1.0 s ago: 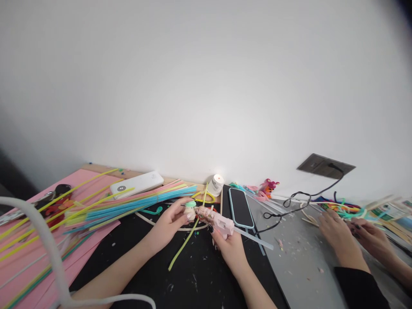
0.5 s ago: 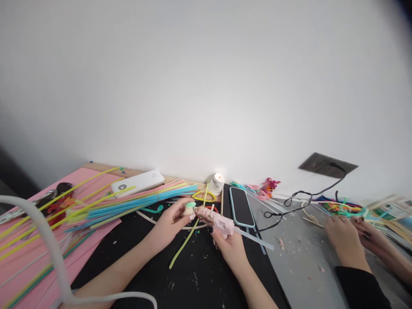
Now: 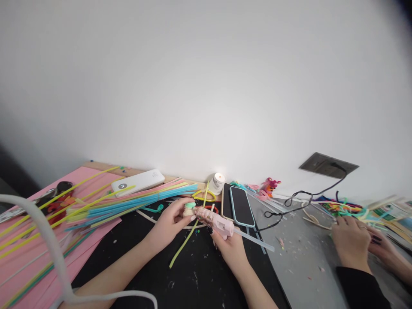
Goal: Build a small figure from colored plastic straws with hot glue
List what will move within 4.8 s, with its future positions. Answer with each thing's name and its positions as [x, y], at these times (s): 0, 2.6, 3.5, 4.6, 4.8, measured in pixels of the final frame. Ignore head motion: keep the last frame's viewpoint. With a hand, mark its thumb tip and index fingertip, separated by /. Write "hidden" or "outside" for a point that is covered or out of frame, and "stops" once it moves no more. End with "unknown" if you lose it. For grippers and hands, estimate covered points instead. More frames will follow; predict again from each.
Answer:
pink hot glue gun: [218, 221] [256, 214] [280, 243] stops
cream and green coiled figure: [189, 209] [189, 207] [188, 205] stops
yellow-green straw: [192, 232] [192, 232] [192, 232] [219, 224] [267, 224]
left hand: [193, 216]/[195, 203] [188, 208]/[187, 196] [188, 208]/[186, 196] [187, 205]/[183, 194] [189, 209]/[187, 198]
right hand: [212, 229]/[205, 215] [250, 221]/[246, 211] [218, 219]/[215, 214] [226, 232]/[217, 227] [283, 215]/[280, 207]

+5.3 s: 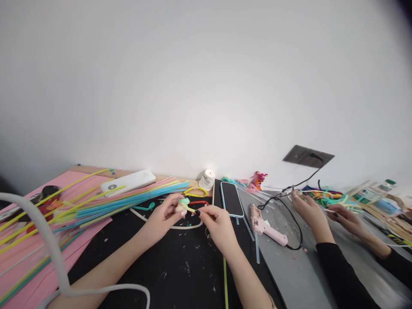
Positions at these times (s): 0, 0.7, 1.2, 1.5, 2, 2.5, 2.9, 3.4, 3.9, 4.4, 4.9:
cream and green coiled figure: [183, 206] [185, 211] [186, 211] [186, 212] [185, 213] [183, 210] [183, 212] [183, 214] [182, 218] [181, 218] [182, 223]
left hand: [185, 210]/[185, 199] [187, 214]/[188, 204] [187, 213]/[188, 204] [187, 211]/[188, 204] [187, 210]/[188, 205] [183, 208]/[184, 200] [182, 209]/[186, 201] [182, 211]/[184, 201] [179, 215]/[184, 206] [179, 215]/[185, 206] [181, 219]/[184, 215]
right hand: [200, 211]/[196, 217] [199, 211]/[198, 226] [198, 210]/[199, 225] [199, 210]/[199, 224] [197, 211]/[196, 224] [194, 212]/[196, 216] [196, 213]/[198, 216] [196, 214]/[198, 218] [196, 216]/[197, 216] [195, 216]/[195, 216] [194, 219]/[194, 218]

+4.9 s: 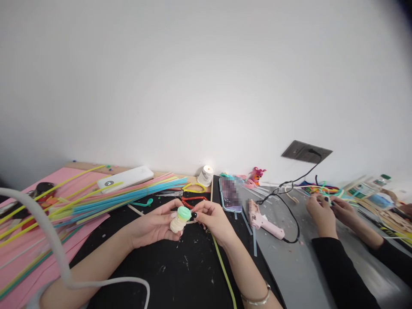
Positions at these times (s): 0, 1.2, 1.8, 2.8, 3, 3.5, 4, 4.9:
cream and green coiled figure: [180, 219] [176, 224] [179, 225] [188, 241] [191, 238] [185, 218] [178, 205] [182, 208]
yellow-green straw: [218, 251] [191, 223] [211, 211] [209, 197] [209, 197] [215, 194] [227, 202] [234, 207]
left hand: [179, 214]/[182, 210] [173, 220]/[178, 213] [177, 219]/[181, 214] [188, 241]/[189, 232] [188, 240]/[191, 228] [187, 221]/[190, 210] [179, 210]/[176, 209] [183, 212]/[181, 210]
right hand: [192, 215]/[193, 214] [189, 216]/[189, 215] [201, 206]/[199, 204] [193, 208]/[197, 215] [195, 208]/[197, 213] [194, 207]/[193, 214] [196, 205]/[188, 211] [201, 201]/[194, 206]

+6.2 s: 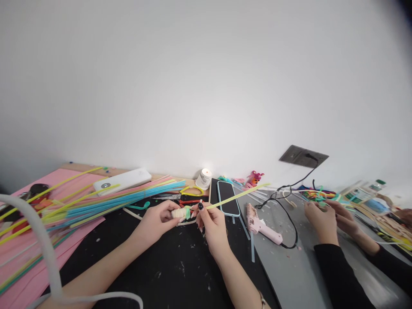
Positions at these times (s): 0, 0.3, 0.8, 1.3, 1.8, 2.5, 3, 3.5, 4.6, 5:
cream and green coiled figure: [182, 213] [182, 213] [182, 215] [181, 215] [180, 213] [177, 212] [174, 210] [174, 208] [177, 212] [178, 214]
yellow-green straw: [230, 198] [230, 198] [230, 197] [230, 198] [231, 199] [221, 191] [213, 191] [213, 194] [225, 224] [224, 208]
left hand: [182, 219]/[179, 213] [182, 219]/[179, 213] [179, 220]/[183, 211] [177, 220]/[183, 211] [180, 218]/[182, 210] [180, 216]/[175, 210] [179, 213]/[172, 209] [177, 211]/[171, 208] [179, 215]/[175, 213] [180, 218]/[176, 216]
right hand: [201, 204]/[192, 210] [201, 204]/[192, 211] [202, 204]/[193, 211] [203, 203]/[195, 210] [202, 203]/[194, 209] [198, 206]/[191, 208] [195, 210]/[187, 213] [193, 213]/[184, 209] [193, 215]/[188, 218] [196, 213]/[191, 217]

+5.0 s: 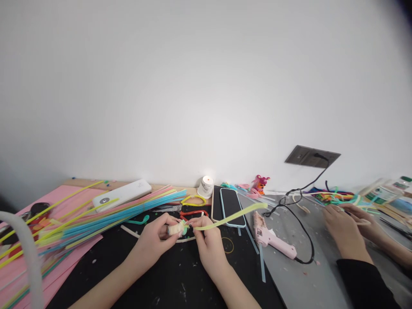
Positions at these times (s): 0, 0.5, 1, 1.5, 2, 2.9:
cream and green coiled figure: [178, 228] [179, 231] [179, 234] [181, 240] [183, 244] [178, 228]
yellow-green straw: [227, 220] [229, 211] [228, 208] [226, 206] [220, 202] [195, 192]
left hand: [180, 233]/[176, 231] [180, 235]/[178, 234] [180, 237]/[181, 235] [182, 243]/[183, 244] [181, 249]/[185, 246] [181, 230]/[173, 228]
right hand: [196, 227]/[191, 231] [198, 226]/[192, 227] [198, 225]/[193, 227] [199, 224]/[196, 227] [196, 225]/[196, 225] [244, 222]/[237, 214]

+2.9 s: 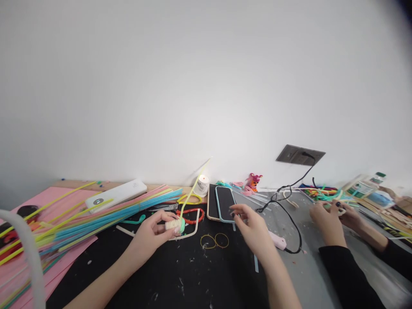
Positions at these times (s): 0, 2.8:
yellow-green straw: [191, 191] [184, 179]

